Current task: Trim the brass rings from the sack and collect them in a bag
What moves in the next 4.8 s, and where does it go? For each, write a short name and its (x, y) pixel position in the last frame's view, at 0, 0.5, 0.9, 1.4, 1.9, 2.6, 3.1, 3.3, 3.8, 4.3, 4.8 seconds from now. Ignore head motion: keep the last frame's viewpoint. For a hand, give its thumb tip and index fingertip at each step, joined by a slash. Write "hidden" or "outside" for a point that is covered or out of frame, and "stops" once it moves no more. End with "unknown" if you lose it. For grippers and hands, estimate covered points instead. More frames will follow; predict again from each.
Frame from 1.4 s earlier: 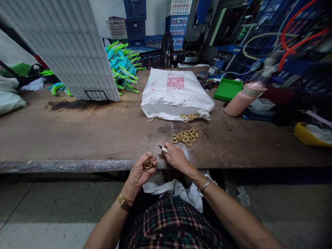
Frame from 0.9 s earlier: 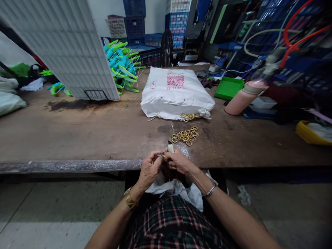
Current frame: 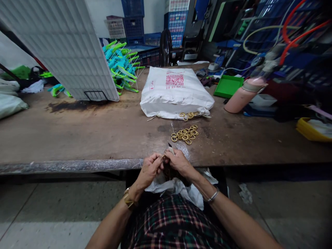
small trimming knife with white handle: (171, 149) (171, 149) (166, 158) (176, 147) (188, 135) (171, 149) (174, 145) (174, 143) (174, 143) (167, 152) (174, 143)
handful of brass rings: hidden hidden hidden (161, 170) (157, 167) (158, 156) (157, 154) (157, 154) (155, 157) (155, 154) (158, 166)
left hand: (164, 156)/(165, 162) (165, 156)/(163, 162) (164, 154)/(162, 160) (164, 158)/(164, 165) (163, 158)/(162, 155) (167, 151)/(167, 154) (166, 149)/(168, 153) (166, 149)/(167, 153) (164, 150)/(163, 155) (164, 148)/(162, 154) (162, 151)/(161, 158)
right hand: (165, 152)/(166, 159) (165, 151)/(167, 158) (169, 160)/(166, 161) (179, 150)/(176, 148) (187, 136)/(188, 135) (171, 150)/(168, 151) (168, 144)/(168, 151) (167, 146)/(168, 150) (168, 145)/(168, 150) (172, 156)/(165, 153) (177, 146)/(174, 144)

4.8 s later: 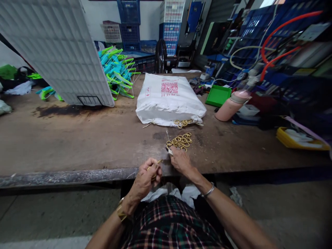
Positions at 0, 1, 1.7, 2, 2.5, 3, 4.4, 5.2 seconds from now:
small trimming knife with white handle: (169, 151) (166, 145) (163, 153) (163, 155) (160, 159) (158, 160) (167, 149) (157, 159)
handful of brass rings: (154, 176) (149, 169) (147, 166) (149, 169) (150, 171) stops
brass ring: (169, 144) (163, 147) (156, 162) (155, 162) (155, 160) (153, 161) (151, 165) hidden
left hand: (158, 162)/(157, 168) (152, 158)/(151, 161) (156, 160)/(156, 163) (156, 161)/(156, 166) (155, 159)/(155, 163) (154, 158)/(154, 162) (152, 161)/(152, 160) (151, 159)/(151, 165)
right hand: (172, 154)/(169, 151) (166, 147)/(165, 146) (157, 155)/(160, 163) (157, 157)/(160, 162) (162, 162)/(159, 162) (162, 162)/(159, 160) (170, 151)/(169, 150) (151, 161)/(153, 164)

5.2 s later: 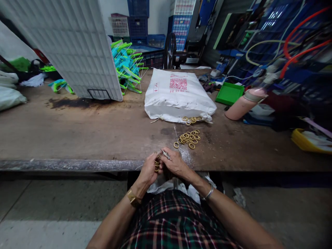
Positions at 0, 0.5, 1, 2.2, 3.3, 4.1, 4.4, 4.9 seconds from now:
small trimming knife with white handle: (165, 154) (166, 153) (167, 154) (176, 145) (176, 146) (175, 159) (173, 163) (173, 164)
handful of brass rings: (157, 165) (156, 167) (157, 169) (159, 162) (159, 156) (162, 164) (165, 165) (167, 170)
brass ring: (176, 145) (176, 145) (176, 145) hidden (168, 153) (171, 159) (173, 163) (174, 165)
left hand: (160, 153)/(160, 158) (161, 156)/(160, 159) (162, 158)/(161, 161) (162, 152)/(164, 154) (167, 152)/(167, 155) (172, 159)/(169, 164) (173, 161)/(171, 167) (178, 169)/(173, 174)
right hand: (160, 154)/(161, 158) (161, 153)/(161, 157) (161, 155)/(164, 160) (177, 147)/(177, 146) (169, 150)/(172, 154) (174, 161)/(172, 163) (177, 167)/(172, 164) (179, 167)/(174, 164)

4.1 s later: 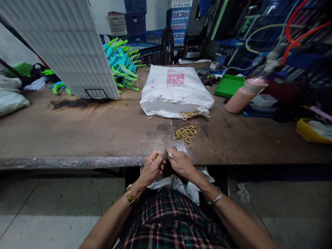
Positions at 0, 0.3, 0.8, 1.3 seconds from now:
small trimming knife with white handle: (170, 154) (169, 158) (169, 159) (189, 145)
handful of brass rings: (155, 158) (158, 160) (159, 165) (162, 177)
left hand: (164, 154)/(163, 159) (166, 156)/(165, 161) (169, 162)/(166, 168) (165, 169)/(164, 171)
right hand: (169, 156)/(167, 158) (172, 162)/(167, 159) (173, 162)/(170, 159) (193, 149)/(190, 145)

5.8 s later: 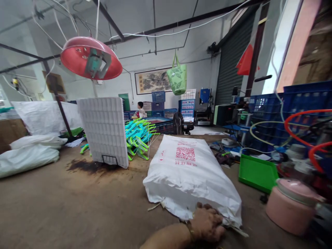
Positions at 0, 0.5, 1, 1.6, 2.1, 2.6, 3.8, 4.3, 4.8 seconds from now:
small cluster of brass rings: (209, 220) (205, 224) (200, 228) (202, 232) (201, 229) (193, 230) stops
left hand: (225, 235)/(222, 227) (208, 228)/(205, 226) (199, 231)/(202, 229) (189, 225)/(194, 227) (194, 227)/(191, 215) (191, 214)/(190, 216) (184, 206)/(184, 209) (181, 213)/(179, 215) (173, 217)/(171, 219)

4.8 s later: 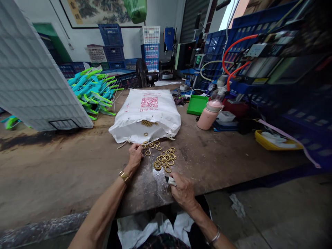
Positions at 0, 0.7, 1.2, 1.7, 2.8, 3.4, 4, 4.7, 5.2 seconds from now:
small trimming knife with white handle: (171, 181) (170, 182) (169, 181) (169, 182) (154, 143) (155, 142) (160, 134) (159, 143) (159, 143)
left hand: (144, 145)/(142, 147) (143, 144)/(143, 144) (145, 142)/(146, 140) (146, 136)/(147, 134) (148, 140)/(151, 139) (146, 135)/(150, 133) (139, 168)/(140, 171) (146, 145)/(146, 142) (142, 144)/(142, 145)
right hand: (176, 182)/(170, 179) (173, 180)/(169, 179) (173, 181)/(170, 180) (174, 182)/(169, 181) (154, 145)/(153, 145) (153, 143)/(154, 148) (157, 134)/(158, 139) (158, 144)/(160, 149) (157, 144)/(159, 149)

